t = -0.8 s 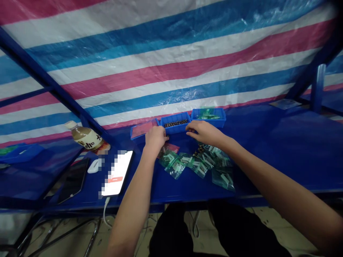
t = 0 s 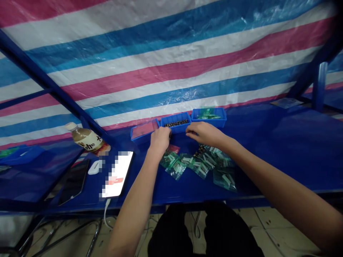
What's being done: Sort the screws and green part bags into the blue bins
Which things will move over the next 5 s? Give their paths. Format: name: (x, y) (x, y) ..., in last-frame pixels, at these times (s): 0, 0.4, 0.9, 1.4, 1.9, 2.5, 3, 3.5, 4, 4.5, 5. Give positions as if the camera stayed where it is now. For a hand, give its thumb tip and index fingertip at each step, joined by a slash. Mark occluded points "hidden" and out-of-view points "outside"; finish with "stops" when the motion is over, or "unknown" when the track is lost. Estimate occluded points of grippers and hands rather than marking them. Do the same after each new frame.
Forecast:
small dark screw: hidden hidden hidden hidden (188, 151) (186, 125) hidden hidden hidden hidden hidden
left hand: (168, 138)/(170, 136) (175, 140)/(180, 140) (176, 124)/(179, 123) (175, 123)/(176, 120) (181, 124)/(182, 122) (184, 125)/(186, 126) (171, 122)/(168, 118) (182, 125)/(183, 126) (185, 127)/(184, 134) (178, 124)/(176, 132) (185, 126)/(186, 135)
right hand: (188, 135)/(187, 136) (188, 135)/(188, 136) (192, 128)/(193, 131) (197, 149)/(192, 147) (190, 150)/(190, 151) (189, 128)/(188, 127) (196, 144)/(192, 141) (191, 139)/(191, 139) (188, 131)/(187, 129) (192, 138)/(191, 138) (189, 129)/(189, 129)

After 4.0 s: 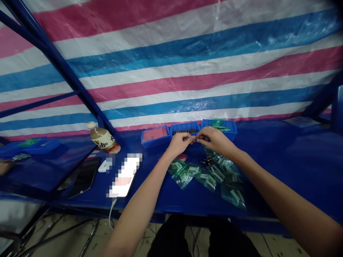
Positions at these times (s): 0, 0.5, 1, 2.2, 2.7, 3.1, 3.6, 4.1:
small dark screw: hidden hidden hidden hidden (199, 153) (196, 138) (190, 132) hidden
left hand: (195, 136)/(193, 143) (188, 133)/(186, 140) (195, 136)/(195, 144) (180, 129)/(180, 127) (186, 132)/(187, 133) (196, 136)/(195, 145) (190, 130)/(189, 137) (183, 129)/(180, 122)
right hand: (198, 140)/(197, 139) (200, 148)/(199, 147) (199, 139)/(198, 139) (200, 165)/(197, 160) (201, 154)/(199, 154) (199, 141)/(198, 139) (198, 140)/(197, 138) (203, 155)/(200, 156)

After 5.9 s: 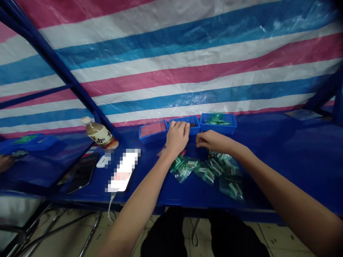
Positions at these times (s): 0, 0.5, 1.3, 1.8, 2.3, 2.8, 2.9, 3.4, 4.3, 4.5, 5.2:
left hand: (188, 125)/(188, 128) (195, 130)/(193, 140) (180, 126)/(180, 120) (183, 127)/(185, 122) (185, 127)/(187, 123) (192, 131)/(194, 128) (193, 131)/(195, 129) (193, 131)/(194, 127) (195, 130)/(194, 129) (195, 130)/(194, 131) (181, 123)/(178, 121)
right hand: (198, 145)/(199, 146) (194, 135)/(196, 131) (184, 155)/(176, 150) (183, 152)/(180, 152) (202, 144)/(206, 144) (211, 152)/(207, 150) (209, 151)/(206, 151) (202, 144)/(200, 148) (196, 128)/(196, 128) (196, 129)/(196, 128) (202, 153)/(200, 152)

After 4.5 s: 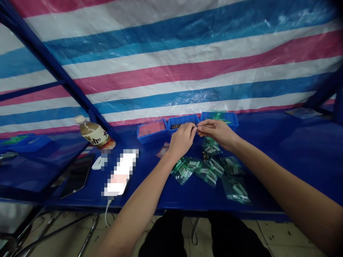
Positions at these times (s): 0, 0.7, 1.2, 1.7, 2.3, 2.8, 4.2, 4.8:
green bag of parts: (211, 147) (211, 147) (211, 147) (211, 147) (211, 147) (209, 148) (215, 141) (208, 135)
small dark screw: hidden hidden hidden (194, 139) (198, 130) hidden hidden hidden
left hand: (196, 129)/(196, 130) (182, 122)/(178, 120) (187, 124)/(185, 123) (190, 125)/(189, 126) (198, 131)/(198, 131) (182, 123)/(180, 117) (193, 127)/(195, 130) (196, 128)/(197, 133)
right hand: (198, 128)/(198, 127) (204, 153)/(202, 152) (202, 154)/(197, 156) (199, 144)/(193, 141) (199, 131)/(199, 132) (206, 150)/(206, 145) (211, 127)/(212, 127) (205, 136)/(205, 136)

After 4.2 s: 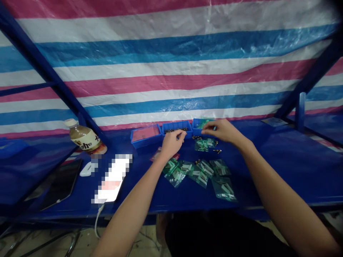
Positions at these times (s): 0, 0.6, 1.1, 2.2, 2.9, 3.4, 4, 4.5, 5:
green bag of parts: (205, 145) (199, 140) (194, 143) hidden hidden hidden hidden hidden hidden
left hand: (186, 132)/(188, 135) (189, 134)/(189, 138) (194, 140)/(189, 145) (190, 139)/(187, 145) (193, 137)/(189, 145) (179, 129)/(179, 130) (191, 136)/(187, 145) (191, 137)/(189, 143) (173, 130)/(175, 129)
right hand: (202, 133)/(203, 133) (197, 140)/(196, 141) (196, 143)/(196, 142) (201, 137)/(197, 139) (194, 138)/(193, 136) (196, 146)/(196, 145) (192, 141)/(192, 139) (188, 142)/(189, 135) (197, 135)/(194, 137)

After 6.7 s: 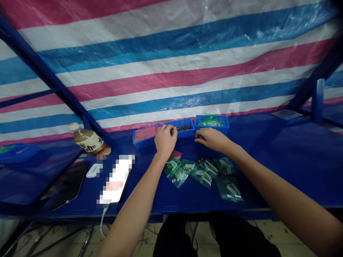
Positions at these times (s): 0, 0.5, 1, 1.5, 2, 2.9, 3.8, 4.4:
pink plastic zip bag: (176, 155) (176, 155) (176, 155) (176, 155) (177, 153) (191, 132) (162, 130) (148, 129)
left hand: (175, 128)/(175, 130) (187, 134)/(188, 133) (190, 135)/(190, 134) (172, 127)/(172, 123) (172, 126)/(172, 123) (193, 136)/(191, 132) unknown
right hand: (196, 140)/(197, 140) (194, 139)/(192, 137) (192, 132)/(190, 129) (184, 153)/(177, 151) (182, 156)/(182, 157) (199, 123)/(200, 125) (191, 131)/(191, 135) (190, 134)/(190, 138)

